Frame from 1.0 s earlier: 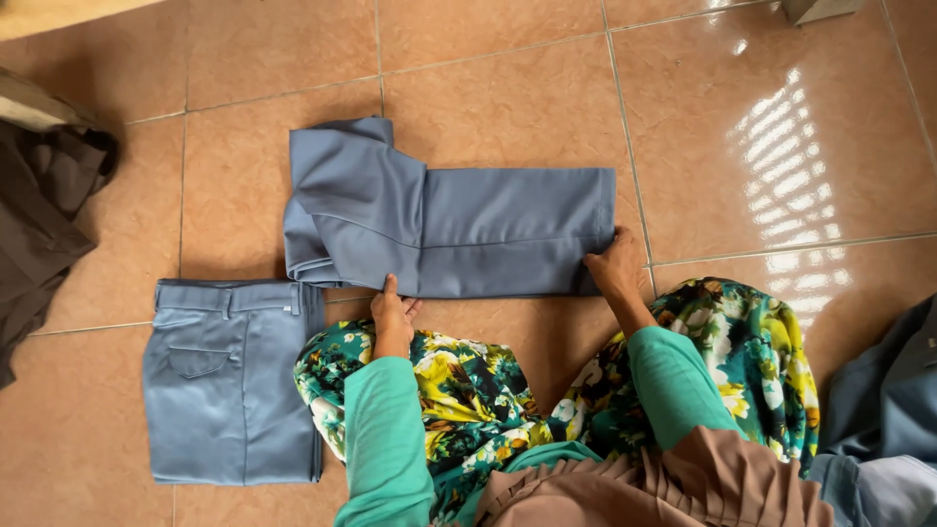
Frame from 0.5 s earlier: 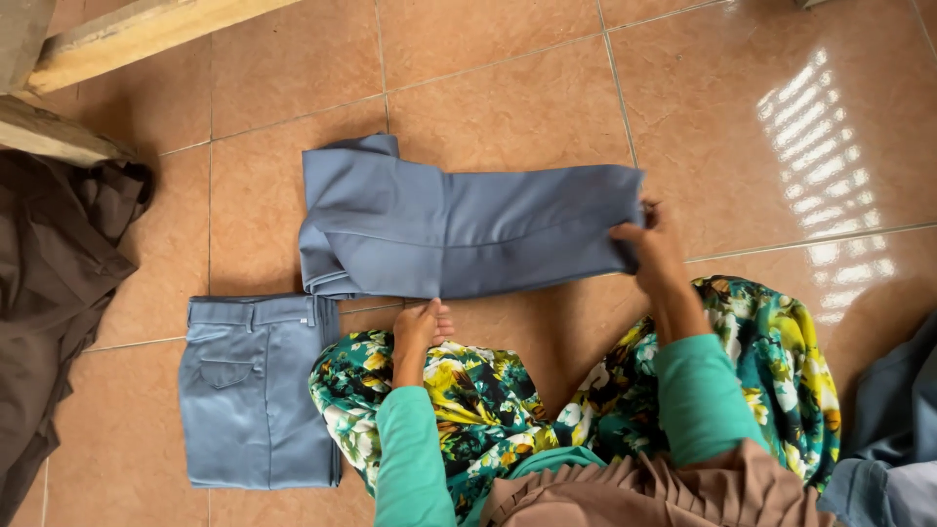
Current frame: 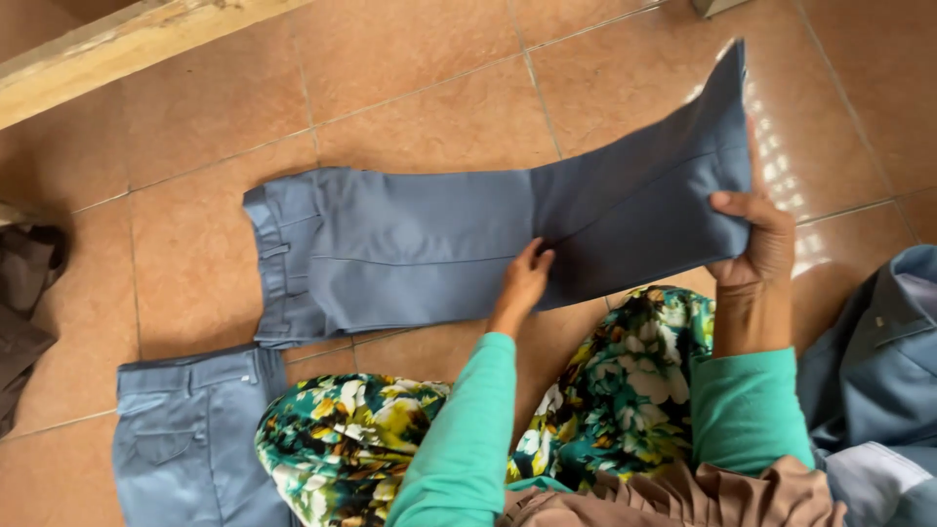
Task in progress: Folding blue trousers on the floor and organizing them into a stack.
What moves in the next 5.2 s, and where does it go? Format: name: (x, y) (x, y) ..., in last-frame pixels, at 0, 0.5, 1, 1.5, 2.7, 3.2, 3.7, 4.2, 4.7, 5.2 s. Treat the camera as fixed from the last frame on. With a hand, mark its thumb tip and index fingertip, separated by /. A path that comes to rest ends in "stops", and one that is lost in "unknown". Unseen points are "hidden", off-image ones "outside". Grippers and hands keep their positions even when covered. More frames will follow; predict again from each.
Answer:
blue trousers: (501, 234) (505, 219) (476, 236) (476, 234) (472, 266) (463, 266) (458, 279) (336, 329) (442, 257) (444, 287)
left hand: (550, 252)/(540, 239) (634, 211)/(646, 205) (499, 241)/(485, 243) (481, 276)/(483, 251) (405, 300)/(403, 294) (405, 322)/(366, 316) (413, 329)/(403, 326) (340, 315)/(314, 310) (485, 334)/(510, 363) (472, 350)/(447, 343)
right hand: (715, 201)/(735, 115) (645, 170)/(685, 57) (613, 197)/(620, 177) (659, 231)/(683, 212) (490, 267)/(494, 243) (520, 283)/(517, 245) (505, 373)/(501, 288) (474, 363)/(475, 364) (500, 315)/(517, 292) (500, 293)/(515, 288)

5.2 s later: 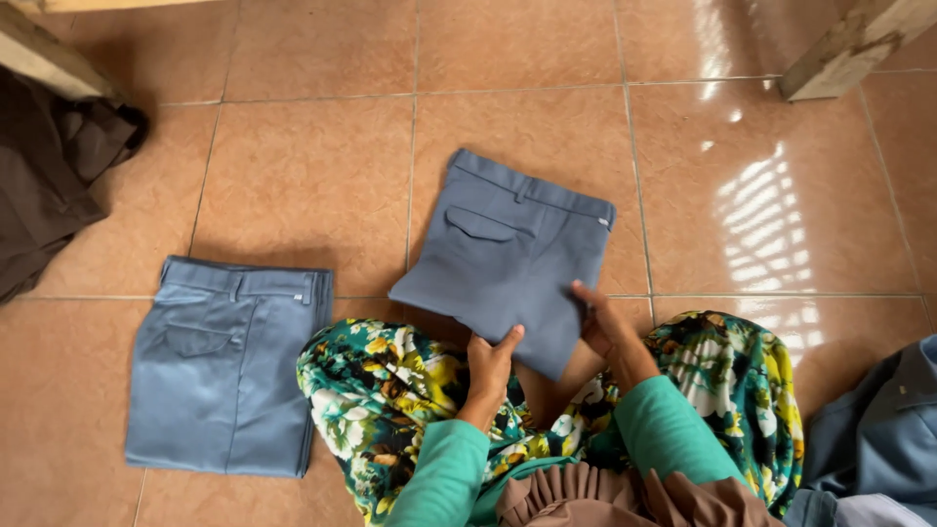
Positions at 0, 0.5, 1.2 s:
blue trousers: (509, 261) (510, 276) (202, 364)
left hand: (524, 323)/(493, 315) (489, 329)/(482, 305) (203, 455)/(189, 448)
right hand: (568, 275)/(570, 281) (604, 247)/(614, 259) (275, 280)/(283, 249)

